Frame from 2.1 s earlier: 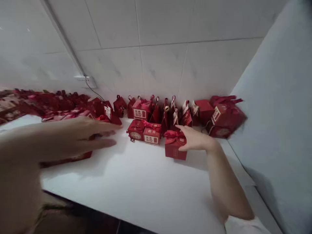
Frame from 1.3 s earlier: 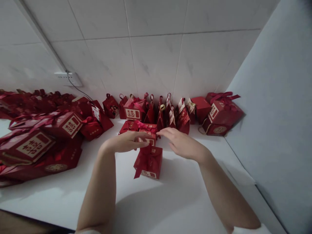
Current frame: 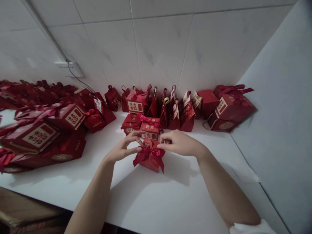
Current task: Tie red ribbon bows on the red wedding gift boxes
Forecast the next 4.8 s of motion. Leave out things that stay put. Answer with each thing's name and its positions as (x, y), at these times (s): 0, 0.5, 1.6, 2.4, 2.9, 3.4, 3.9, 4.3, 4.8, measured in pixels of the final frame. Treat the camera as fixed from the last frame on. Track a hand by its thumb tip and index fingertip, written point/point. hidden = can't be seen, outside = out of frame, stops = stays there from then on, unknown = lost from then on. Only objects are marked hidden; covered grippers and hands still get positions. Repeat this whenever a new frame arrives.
red cube gift box with ribbon bow: (150, 155) (150, 156) (152, 158) (149, 156) (149, 153) (149, 153) (150, 157) (152, 158) (156, 163)
left hand: (142, 149)/(141, 148) (144, 153)/(138, 153) (154, 152)/(144, 155) (144, 141)/(145, 148) (145, 141)/(138, 145) (150, 150)/(138, 145) (152, 151)/(149, 151) (153, 153)/(150, 153) (158, 159)/(155, 158)
right hand: (159, 146)/(164, 149) (161, 157)/(162, 157) (154, 147)/(159, 144) (139, 167)/(138, 158) (138, 169)/(137, 167) (145, 172)/(139, 177) (162, 147)/(157, 149) (160, 152)/(158, 148) unknown

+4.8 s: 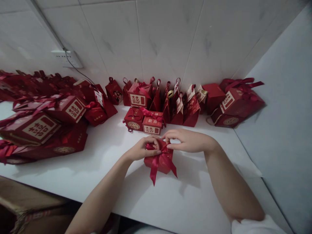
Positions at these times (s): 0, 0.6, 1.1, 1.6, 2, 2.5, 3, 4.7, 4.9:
red cube gift box with ribbon bow: (159, 157) (160, 160) (158, 155) (155, 152) (153, 150) (154, 150) (146, 124) stops
left hand: (162, 153)/(159, 152) (162, 156)/(158, 155) (159, 149)/(157, 146) (149, 141)/(144, 143) (148, 134)/(143, 139) (146, 161)/(155, 138) (138, 129)/(142, 124) unknown

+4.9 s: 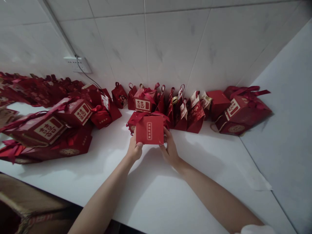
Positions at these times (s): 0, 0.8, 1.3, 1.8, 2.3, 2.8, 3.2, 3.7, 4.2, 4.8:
red cube gift box with ribbon bow: (150, 128) (151, 129) (150, 128) (155, 130) (152, 131) (156, 131) (154, 131) (152, 131) (150, 130) (155, 126)
right hand: (159, 143)/(163, 127) (157, 144)/(163, 128) (157, 144)/(164, 128) (162, 147)/(168, 136) (160, 144)/(169, 127) (161, 146)/(171, 130) (159, 145)/(168, 132) (158, 144)/(168, 129) (159, 150)/(167, 135) (163, 147)/(169, 130)

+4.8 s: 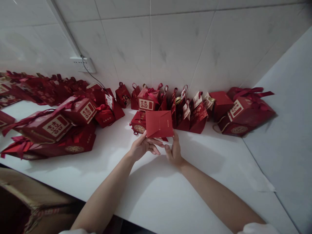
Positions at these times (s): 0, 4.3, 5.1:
right hand: (166, 146)/(172, 129) (156, 148)/(158, 155) (156, 127)/(156, 125)

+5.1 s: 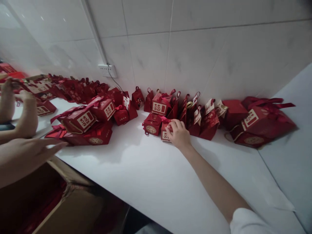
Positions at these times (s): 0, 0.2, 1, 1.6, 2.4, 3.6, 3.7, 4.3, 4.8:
red gift box with gold lettering, bow and cord handles: (169, 131) (169, 131) (181, 145) (179, 154) (174, 154) (172, 158) (170, 155) stops
right hand: (168, 128)/(168, 126) (168, 123)/(168, 122) (192, 132)/(190, 132) (187, 137)/(191, 142) (181, 148)/(186, 151) (170, 150)/(169, 151) (164, 160)/(163, 156) (173, 171)/(175, 173) (162, 160)/(159, 160)

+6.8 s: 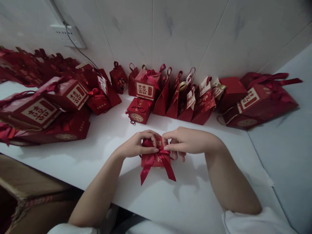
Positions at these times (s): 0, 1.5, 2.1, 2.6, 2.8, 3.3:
red gift box with gold lettering, bow and cord handles: (156, 153) (157, 150) (157, 150) (155, 144) (155, 144) (156, 127)
left hand: (159, 150)/(156, 149) (155, 143)/(154, 143) (150, 142)/(141, 146) (140, 138)/(143, 135) (138, 161)/(149, 134) (153, 142)/(145, 116)
right hand: (167, 150)/(171, 153) (165, 136)/(164, 135) (168, 142)/(176, 145) (175, 133)/(170, 134) (174, 142)/(165, 136) (171, 111)/(161, 107)

